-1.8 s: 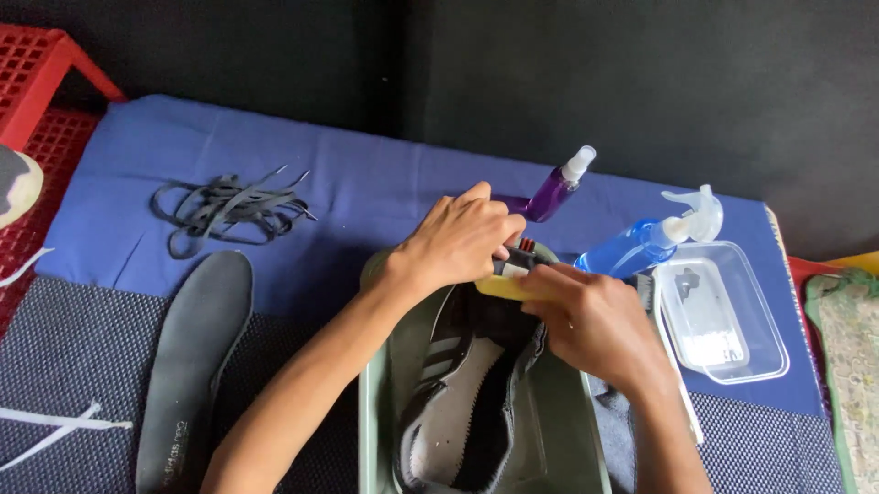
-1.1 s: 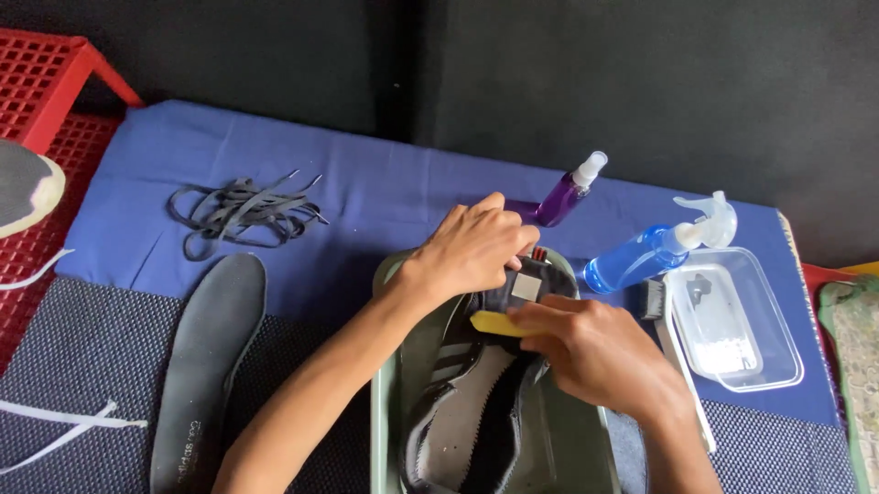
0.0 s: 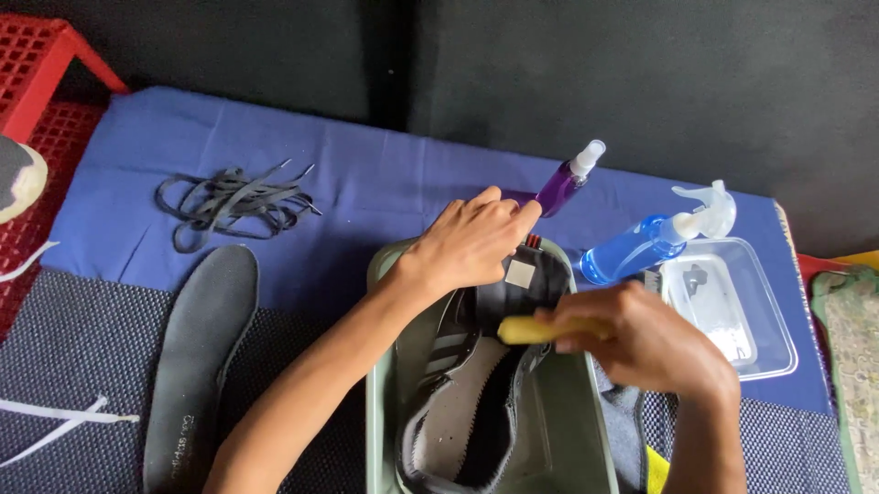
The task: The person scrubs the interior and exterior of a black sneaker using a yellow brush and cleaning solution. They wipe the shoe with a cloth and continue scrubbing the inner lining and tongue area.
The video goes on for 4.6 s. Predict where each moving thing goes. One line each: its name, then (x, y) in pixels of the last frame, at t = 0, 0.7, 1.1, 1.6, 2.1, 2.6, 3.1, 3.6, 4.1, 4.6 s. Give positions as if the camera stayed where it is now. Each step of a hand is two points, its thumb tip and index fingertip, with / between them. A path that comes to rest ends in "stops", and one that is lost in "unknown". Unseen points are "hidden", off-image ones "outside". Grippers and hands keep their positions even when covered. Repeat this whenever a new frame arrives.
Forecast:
yellow brush: (544, 329) (538, 324) (534, 324) (541, 325) (525, 315) (519, 349) (544, 293) (559, 293) (577, 301) (587, 280)
left hand: (485, 232)/(518, 228) (507, 251)/(519, 229) (489, 232)/(523, 225) (491, 237)/(524, 229) (488, 236)/(522, 230) (486, 234)/(520, 230) (485, 234)/(516, 234) (498, 243)/(530, 261) (500, 249)/(545, 271) (487, 243)/(561, 258)
right hand: (559, 341)/(539, 329) (540, 335)/(536, 327) (556, 338)/(537, 323) (556, 339)/(542, 332) (559, 325)/(522, 309) (547, 356)/(521, 347) (565, 309)/(542, 288) (581, 310)/(558, 292) (588, 315)/(583, 300) (611, 300)/(589, 285)

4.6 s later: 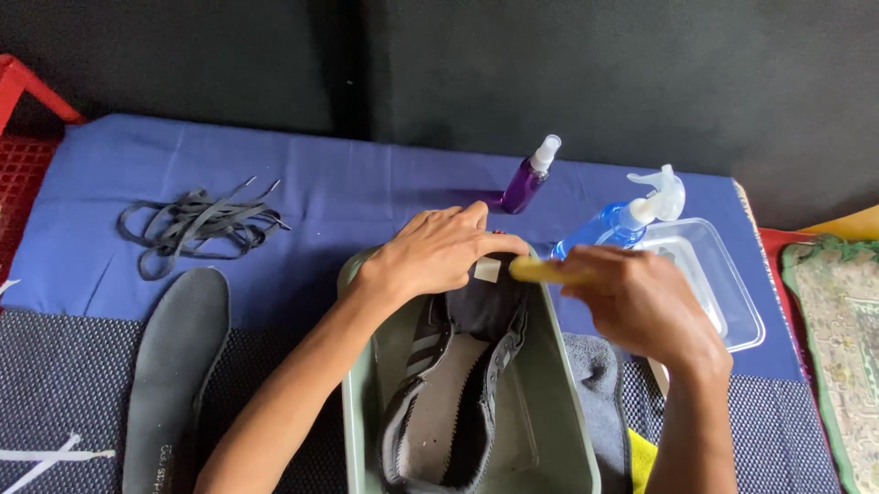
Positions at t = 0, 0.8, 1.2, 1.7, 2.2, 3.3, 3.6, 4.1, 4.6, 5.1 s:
yellow brush: (552, 272) (531, 311) (540, 268) (527, 267) (519, 267) (483, 277) (480, 266) (485, 290) (511, 323) (528, 321)
left hand: (453, 244)/(526, 252) (452, 248)/(519, 256) (454, 250)/(515, 254) (456, 252)/(515, 252) (494, 242)/(500, 245) (483, 238)/(483, 252) (486, 237)/(484, 248) (490, 238)/(481, 240) (485, 274)/(506, 245) (472, 254)/(475, 249)
right hand: (576, 289)/(554, 276) (544, 325)/(519, 310) (561, 285)/(535, 276) (550, 281)/(533, 276) (535, 279)/(530, 283) (502, 286)/(499, 294) (501, 281)/(493, 282) (513, 304)/(500, 305) (525, 338)/(507, 322) (540, 336)/(526, 318)

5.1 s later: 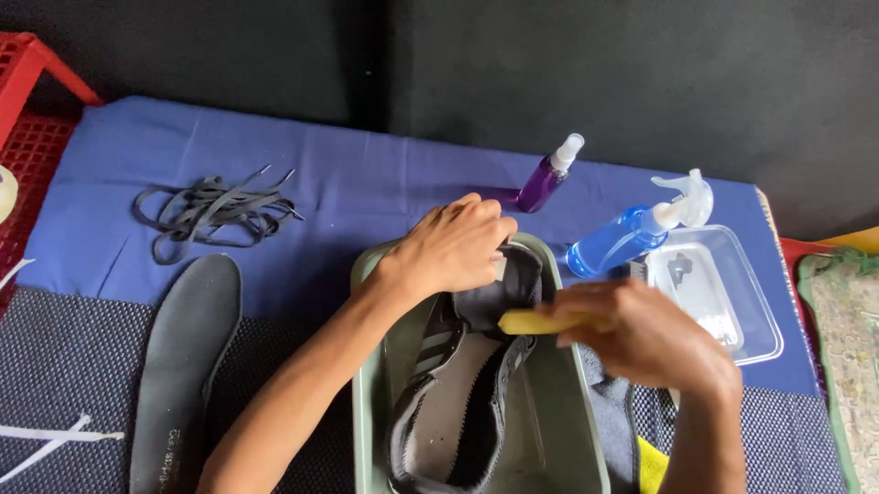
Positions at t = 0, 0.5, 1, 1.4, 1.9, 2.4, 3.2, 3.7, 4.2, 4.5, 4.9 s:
yellow brush: (544, 322) (547, 322) (545, 316) (567, 269) (562, 265) (536, 289) (496, 325) (536, 335) (490, 332) (495, 332) (501, 342)
left hand: (488, 252)/(490, 247) (492, 250)/(495, 242) (488, 249)/(494, 243) (496, 249)/(497, 239) (498, 247)/(501, 241) (517, 252)/(514, 244) stops
right hand: (556, 338)/(542, 320) (560, 338)/(544, 322) (562, 330)/(543, 315) (587, 284)/(574, 273) (581, 281)/(563, 260) (549, 300)/(536, 291) (523, 333)/(502, 322) (560, 342)/(538, 329) (494, 360)/(470, 336) (516, 360)/(487, 342) (518, 344)/(513, 324)

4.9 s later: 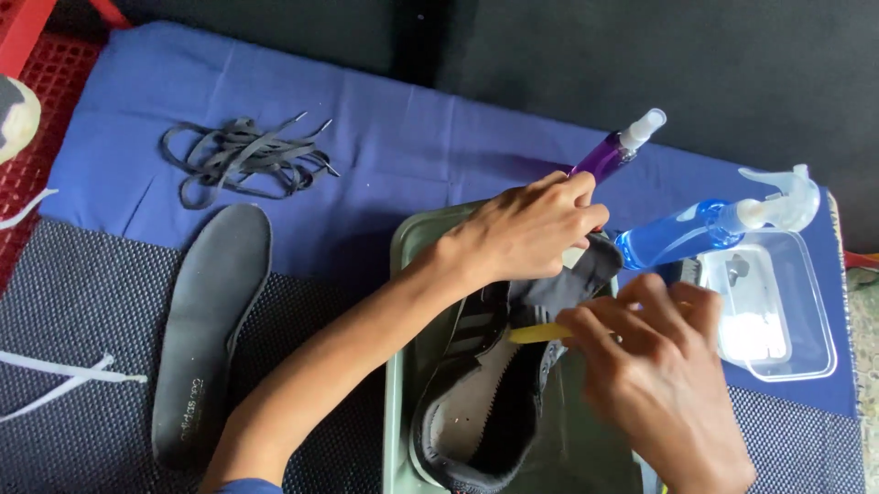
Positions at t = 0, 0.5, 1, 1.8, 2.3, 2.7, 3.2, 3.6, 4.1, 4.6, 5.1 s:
yellow brush: (552, 332) (552, 329) (541, 329) (562, 347) (537, 347) (576, 345) (541, 352) (561, 363) (554, 357) (570, 368) (557, 385)
left hand: (574, 236)/(577, 231) (572, 248)/(577, 233) (553, 227)/(570, 229) (559, 235)/(572, 231) (568, 235)/(569, 239) (564, 236)/(578, 234) (567, 234)/(581, 231) (565, 228)/(575, 232) stops
right hand: (570, 336)/(569, 314) (577, 339)/(556, 318) (565, 316)/(569, 329) (604, 350)/(602, 344) (593, 341)/(564, 342) (590, 343)/(625, 346) (568, 377)/(567, 363) (596, 402)/(590, 378) (584, 396)/(582, 377) (604, 417)/(608, 392) (598, 436)/(591, 410)

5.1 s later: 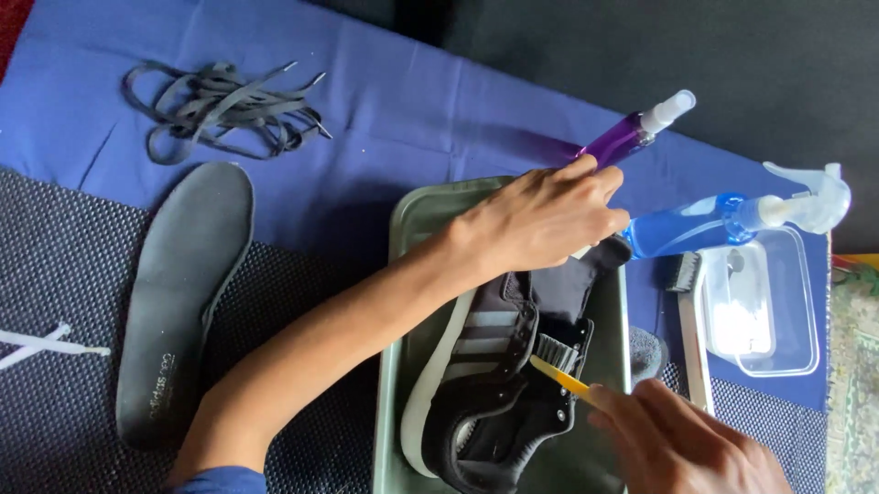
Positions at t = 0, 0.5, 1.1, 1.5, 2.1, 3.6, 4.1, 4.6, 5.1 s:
black sneaker: (503, 360) (501, 362) (499, 360) (496, 360) (509, 356) (527, 372) (501, 367) (491, 361) (496, 367)
yellow brush: (566, 380) (620, 332) (591, 332) (600, 347) (744, 295) (689, 344) hidden hidden hidden
gray and yellow cloth: (646, 357) (646, 357) (646, 357) (646, 357) (646, 357) outside (680, 319) (668, 317) (679, 314)
left hand: (584, 211)/(581, 223) (582, 214)/(591, 220) (587, 216)/(593, 216) (586, 226)/(597, 217) (590, 233)/(609, 208) (577, 256)/(632, 222) (529, 244)/(597, 234) (508, 247)/(575, 238) (512, 222)/(562, 218)
right hand: (599, 430)/(595, 405) (673, 315)/(667, 312) (642, 317)/(630, 326) (649, 345)/(644, 339) (739, 331)/(758, 296) outside/(821, 475) (568, 324)/(578, 308) (554, 320)/(560, 330) (544, 287)/(561, 298)

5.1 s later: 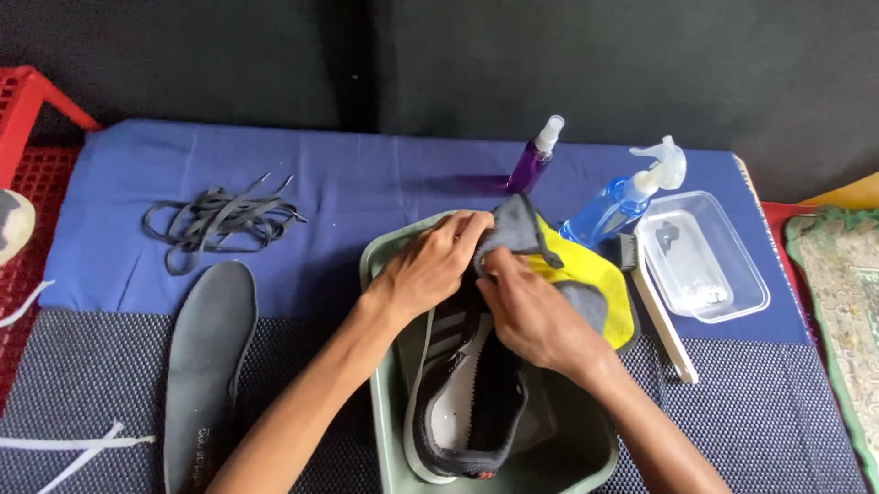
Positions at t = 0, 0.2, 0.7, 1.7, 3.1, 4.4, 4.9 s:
gray and yellow cloth: (556, 270) (546, 274) (547, 276) (550, 280) (561, 278) (692, 428) (586, 315)
left hand: (449, 245)/(483, 231) (447, 248)/(485, 233) (451, 250)/(498, 226) (477, 236)/(477, 259) (501, 252)/(499, 266) (485, 247)/(499, 247) (489, 250)/(504, 248)
right hand: (479, 285)/(495, 290) (481, 330)/(494, 337) (482, 338)/(502, 344) (512, 347)/(522, 344) (507, 349)/(515, 350) (753, 384)/(769, 388) (555, 391)/(553, 328)

